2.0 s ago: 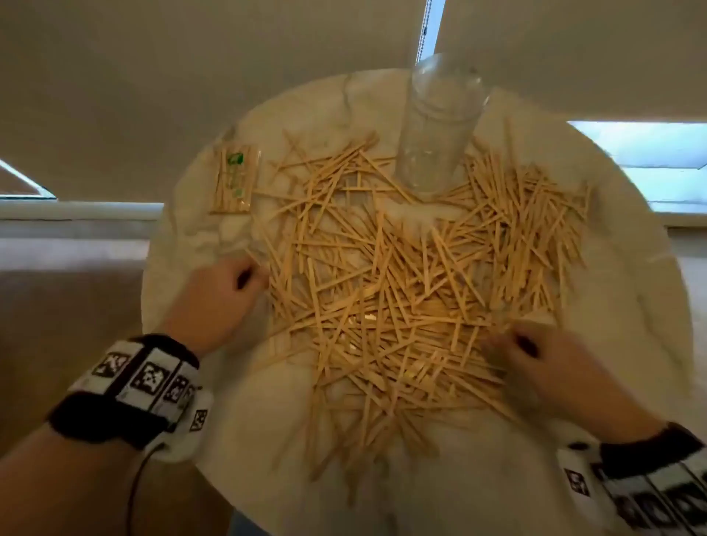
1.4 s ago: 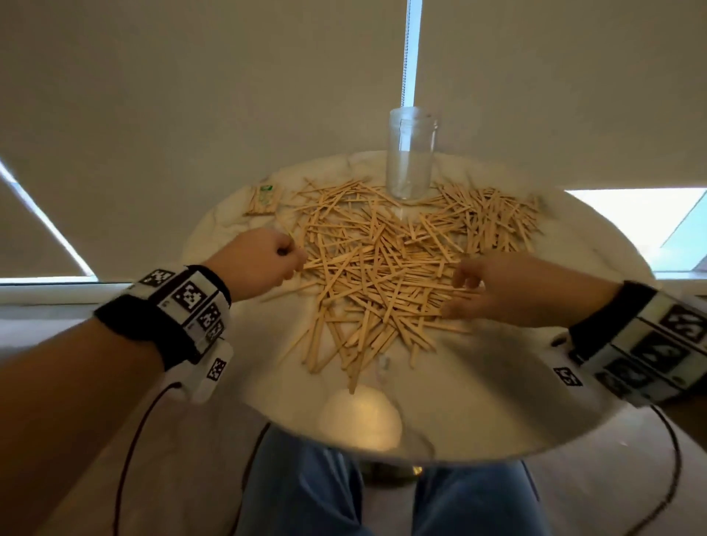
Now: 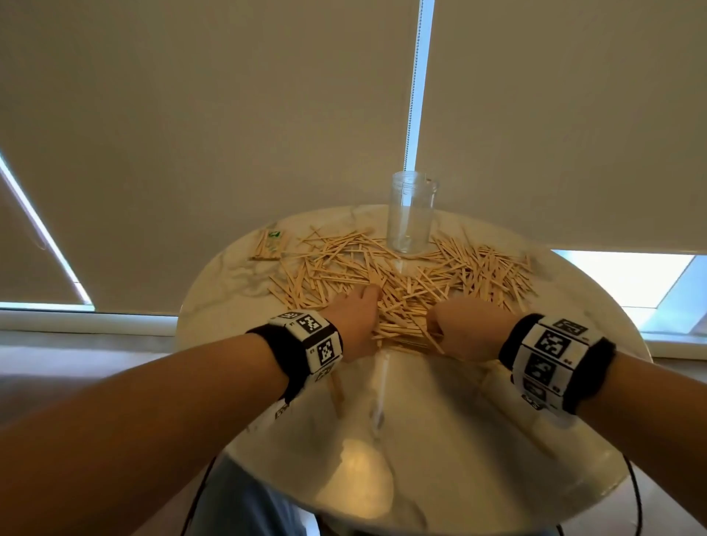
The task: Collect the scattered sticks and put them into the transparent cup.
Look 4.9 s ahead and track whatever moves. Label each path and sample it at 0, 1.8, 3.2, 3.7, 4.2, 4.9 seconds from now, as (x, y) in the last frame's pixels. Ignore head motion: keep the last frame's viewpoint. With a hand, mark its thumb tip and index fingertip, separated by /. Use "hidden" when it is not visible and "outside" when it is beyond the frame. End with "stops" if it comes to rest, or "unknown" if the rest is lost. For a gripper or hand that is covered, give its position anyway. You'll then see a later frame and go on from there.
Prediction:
bundle of wooden sticks: (392, 326) (356, 245) (358, 241) (356, 237) (341, 228) (376, 253)
left hand: (378, 346)/(379, 293) (375, 216)/(358, 225) (366, 214)/(371, 221) (363, 211)/(372, 219) (343, 200)/(354, 211) (383, 208)/(399, 224)
right hand: (441, 336)/(444, 342) (367, 271)/(367, 260) (436, 129)/(428, 133) (379, 244)/(384, 245) (417, 263)/(415, 273) (386, 242)/(382, 245)

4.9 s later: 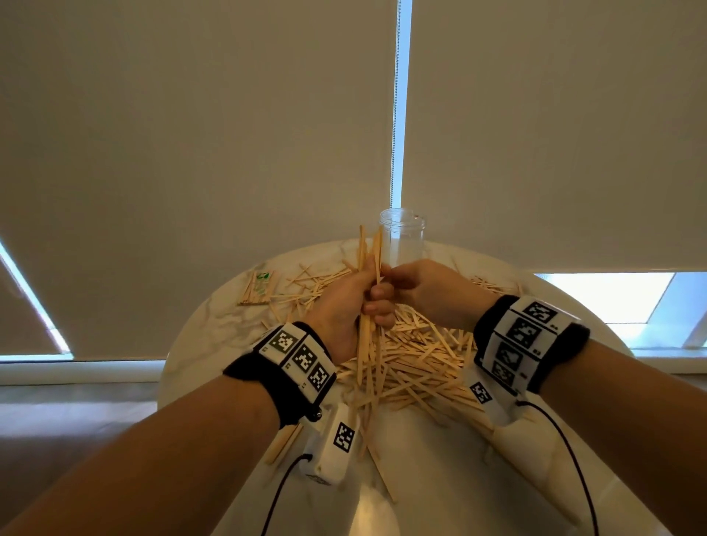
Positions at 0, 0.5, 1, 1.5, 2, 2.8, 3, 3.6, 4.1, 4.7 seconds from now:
bundle of wooden sticks: (369, 301) (354, 292) (347, 278) (357, 287) (363, 297) (377, 295) (389, 302) (417, 206) (402, 230) (400, 263)
left hand: (373, 256)/(391, 271) (353, 250)/(370, 270) (348, 246)/(356, 259) (382, 266)/(373, 287) (376, 260)/(381, 282) (356, 250)/(386, 270) (391, 252)/(391, 283) (384, 229)/(370, 231) (413, 236)/(382, 214) (340, 338)/(309, 339)
right hand: (378, 289)/(374, 291) (371, 298)/(368, 311) (369, 340)/(374, 346) (391, 234)/(388, 235) (369, 256)/(384, 242) (381, 318)/(393, 323) (389, 321)/(407, 324) (418, 192)/(439, 201) (391, 220)/(405, 220) (417, 313)/(442, 319)

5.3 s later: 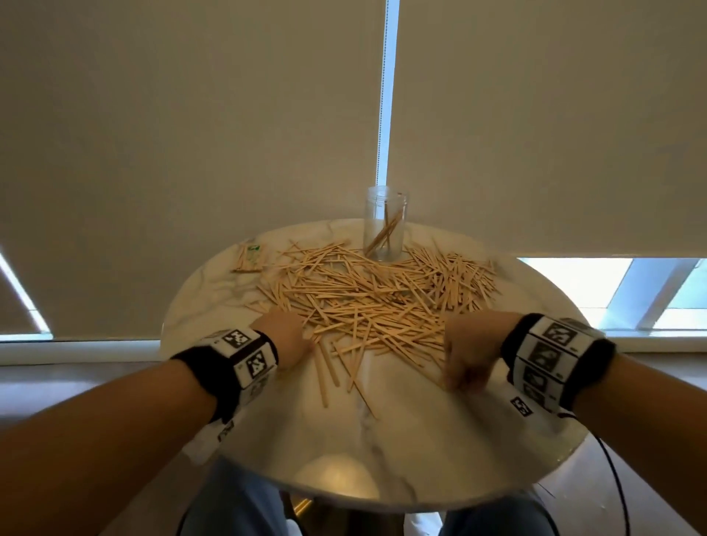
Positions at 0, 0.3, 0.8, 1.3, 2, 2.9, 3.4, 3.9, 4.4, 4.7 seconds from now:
bundle of wooden sticks: (345, 362) (359, 357) (350, 342) (361, 319) (342, 294) (328, 247) (364, 247) (338, 248) (347, 262) (345, 258)
left hand: (323, 338)/(291, 345) (369, 365)/(337, 354) (346, 321)/(345, 328) (370, 328)/(358, 329) (362, 279)/(347, 316) (348, 244)/(343, 265) (384, 229)/(360, 242) (345, 228)/(351, 244) (351, 229)/(363, 242) (367, 224)/(363, 255)
right hand: (444, 388)/(457, 379) (384, 357)/(389, 351) (355, 338)/(354, 335) (399, 344)/(415, 320) (410, 330)/(421, 319) (394, 265)/(393, 272) (372, 259)/(370, 263) (351, 261)/(347, 261) (360, 263)/(347, 229) (367, 208)/(367, 186)

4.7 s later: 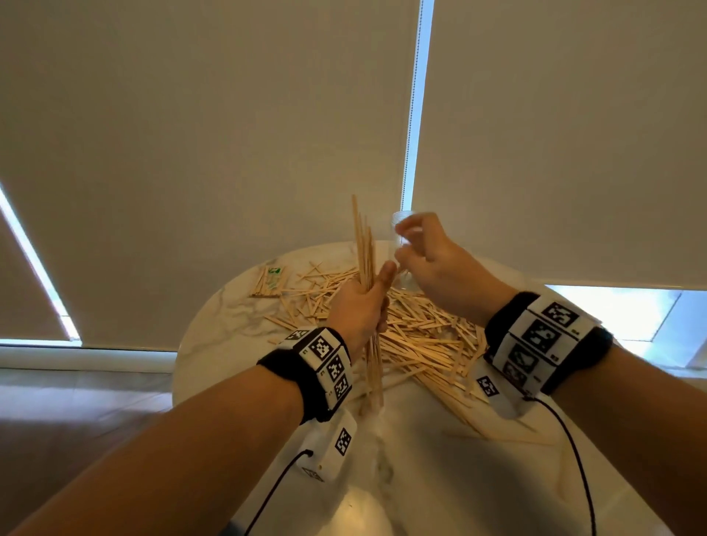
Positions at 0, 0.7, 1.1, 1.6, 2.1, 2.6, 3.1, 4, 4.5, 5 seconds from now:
bundle of wooden sticks: (369, 296) (386, 307) (360, 268) (368, 259) (389, 292) (399, 288) (406, 297) (425, 215) (409, 219) (424, 210)
left hand: (395, 261)/(389, 293) (410, 263)/(413, 286) (359, 227)/(368, 251) (389, 244)/(401, 265) (368, 237)/(386, 257) (368, 203)/(393, 246) (400, 252)/(388, 289) (384, 229)/(381, 240) (427, 241)/(384, 215) (431, 241)/(405, 235)
right hand: (395, 245)/(395, 221) (378, 242)/(392, 213) (371, 343)/(383, 318) (375, 292)/(372, 304) (378, 318)/(405, 335) (401, 315)/(424, 320) (401, 308)/(411, 301) (431, 208)/(474, 231) (402, 218)/(428, 215) (434, 195)/(447, 208)

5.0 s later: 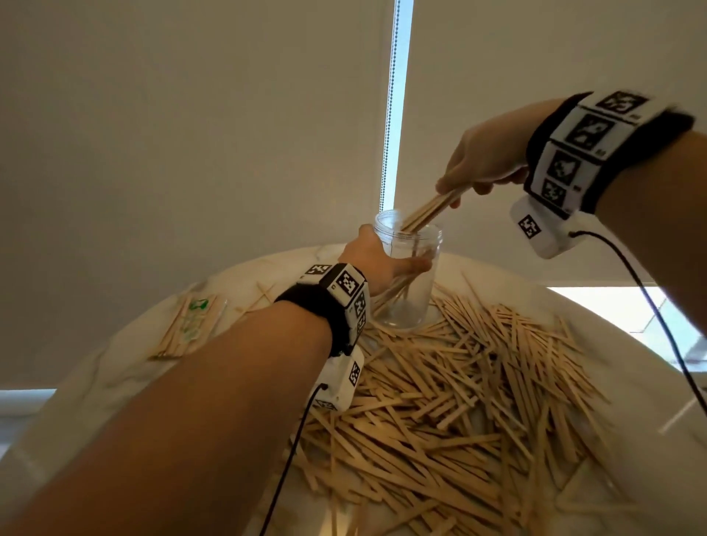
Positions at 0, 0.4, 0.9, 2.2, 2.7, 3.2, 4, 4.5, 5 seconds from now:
bundle of wooden sticks: (429, 211) (402, 248) (407, 281) stops
bundle of wooden sticks: hidden hidden hidden hidden hidden (362, 496) (303, 433) (352, 461) (261, 442)
left hand: (437, 258)/(392, 242) (435, 263)/(385, 243) (415, 265)/(400, 258) outside outside/(329, 532) (376, 487)/(369, 535) (314, 392)/(340, 414) (359, 410)/(381, 429) (250, 359)/(277, 401)
right hand: (442, 185)/(462, 205) (387, 241)/(399, 236) (406, 214)/(407, 215) outside outside outside outside (434, 513)/(440, 531) outside/(431, 470)

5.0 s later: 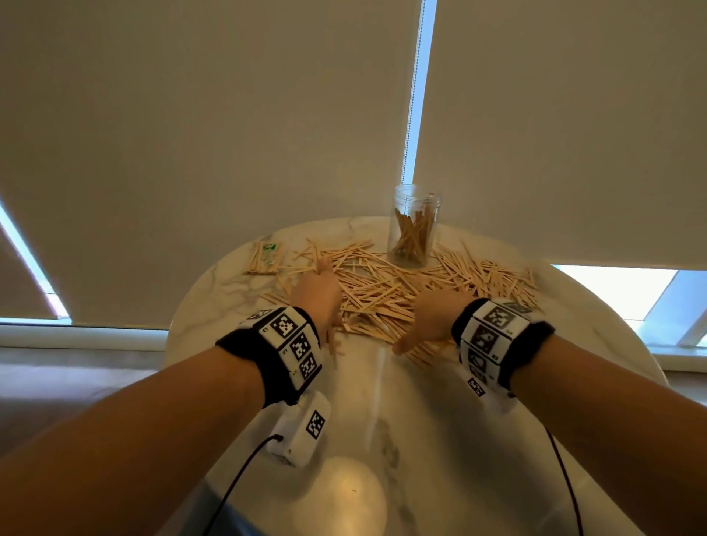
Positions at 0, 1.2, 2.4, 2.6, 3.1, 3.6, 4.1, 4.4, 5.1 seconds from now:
bundle of wooden sticks: (326, 298) (336, 296) (380, 244) (369, 243) (357, 227) (357, 210) (416, 210) (422, 229) (397, 194)
left hand: (325, 248)/(333, 284) (349, 280)/(348, 288) (414, 213)/(396, 227) (377, 220)/(381, 233) (361, 206)/(366, 217) (367, 190)/(373, 212) (425, 220)/(424, 232) (445, 240)/(444, 238) (395, 168)/(405, 182)
right hand: (390, 345)/(420, 327) (411, 335)/(420, 332) (384, 258)/(379, 263) (376, 257)/(370, 264) (376, 261)/(390, 256) (378, 275)/(381, 279) (476, 158)/(470, 158) (428, 180)/(411, 208) (399, 219)/(401, 225)

